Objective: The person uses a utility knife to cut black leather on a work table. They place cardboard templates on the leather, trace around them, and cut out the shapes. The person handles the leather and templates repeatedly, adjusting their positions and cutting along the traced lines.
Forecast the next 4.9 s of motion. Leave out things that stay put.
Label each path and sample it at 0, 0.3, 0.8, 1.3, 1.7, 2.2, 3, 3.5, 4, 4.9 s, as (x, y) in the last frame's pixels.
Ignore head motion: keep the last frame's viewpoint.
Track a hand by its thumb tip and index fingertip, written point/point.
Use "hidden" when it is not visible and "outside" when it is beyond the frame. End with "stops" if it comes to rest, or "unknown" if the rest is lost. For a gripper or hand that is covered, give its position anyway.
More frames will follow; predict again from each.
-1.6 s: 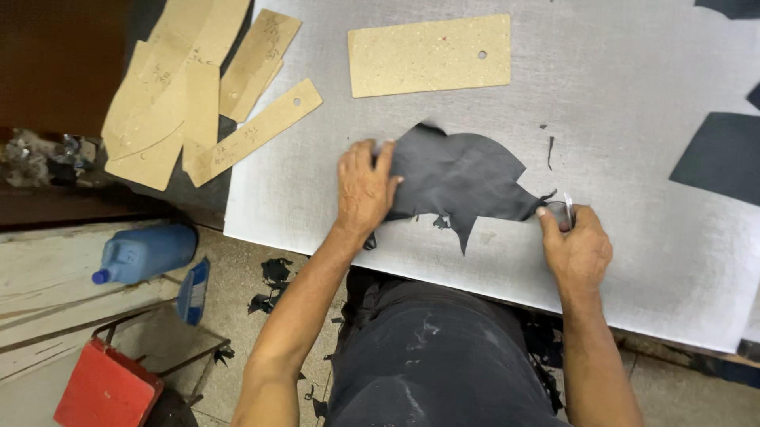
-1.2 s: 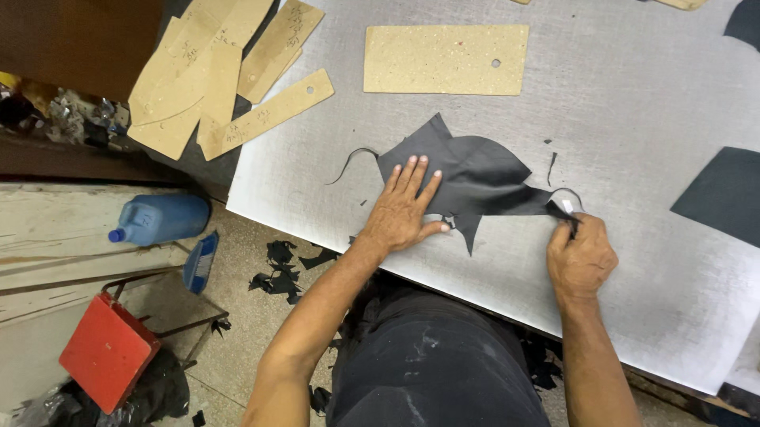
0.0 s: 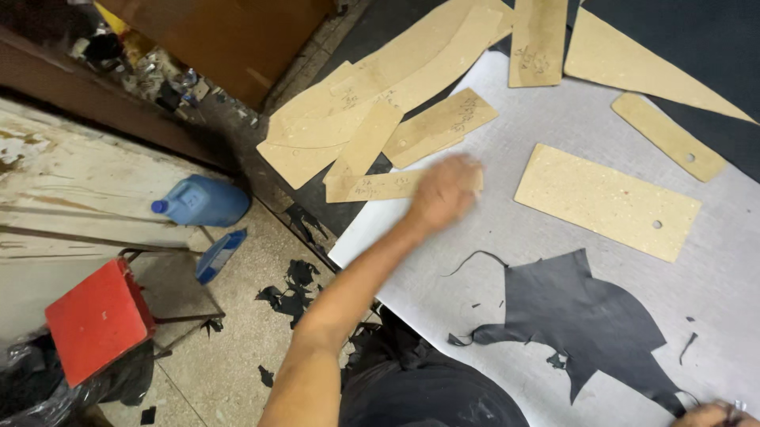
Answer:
metal utility knife: (730, 406) (738, 415) (723, 395) (716, 380) (748, 379) (552, 248) (653, 333) (597, 383) (532, 288) (663, 376)
rectangular cardboard template with hole and writing: (439, 127) (468, 118) (515, 132) (604, 299) stops
left hand: (477, 201)/(483, 169) (453, 151)/(446, 108) (485, 156)/(490, 128) (569, 353)/(587, 316) (568, 368)/(581, 318) (568, 364)/(573, 317) (588, 318)/(647, 312) (583, 301)/(573, 298) (594, 296)/(588, 292) (540, 262)/(588, 284)

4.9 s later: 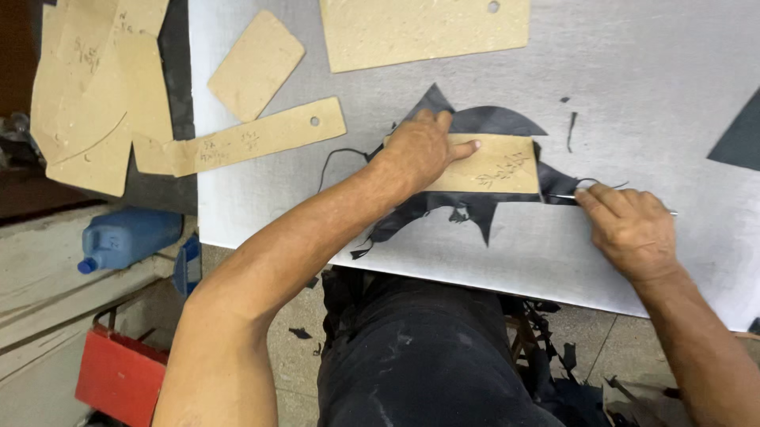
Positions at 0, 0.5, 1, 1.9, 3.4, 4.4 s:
metal utility knife: (582, 197) (635, 263) (673, 243) hidden (546, 224) (553, 224)
rectangular cardboard template with hole and writing: (467, 164) (502, 169) outside stops
black leather scrap with long thin tail: hidden hidden hidden outside (480, 173) (482, 165)
small rounded cardboard template: (255, 66) (255, 66) (255, 66) (255, 66) (255, 66) (452, 203)
left hand: (415, 158)/(473, 149) (519, 166)/(547, 143) outside unknown
right hand: (596, 197)/(580, 191) (645, 274)/(643, 267) (684, 240)/(691, 240) outside (531, 221)/(544, 231) (554, 220)/(557, 233)

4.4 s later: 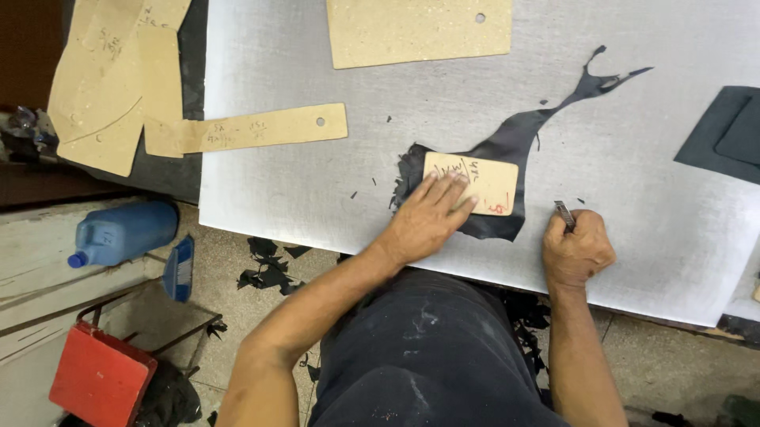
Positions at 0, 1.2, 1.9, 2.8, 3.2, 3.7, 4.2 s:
metal utility knife: (565, 216) (550, 181) (497, 271) (441, 216) (547, 210) (554, 189) outside
black leather scrap with long thin tail: (493, 166) (493, 166) (493, 166) (493, 166) (493, 166) (493, 166) (516, 115)
small rounded cardboard template: (470, 184) (473, 193) (454, 178) (454, 178) (454, 178) (476, 65) (486, 59)
small rectangular black leather piece: hidden hidden hidden hidden hidden (522, 180) outside
left hand: (451, 208)/(467, 185) (472, 218)/(494, 187) (482, 181)/(504, 182) (456, 177)/(511, 177) (450, 171)/(497, 158) (474, 135)/(486, 98) (503, 140)/(495, 127)
right hand: (567, 213)/(570, 225) (563, 195)/(556, 180) (490, 276)/(496, 265) (462, 230)/(450, 217) (559, 216)/(548, 206) (556, 192)/(566, 192) outside

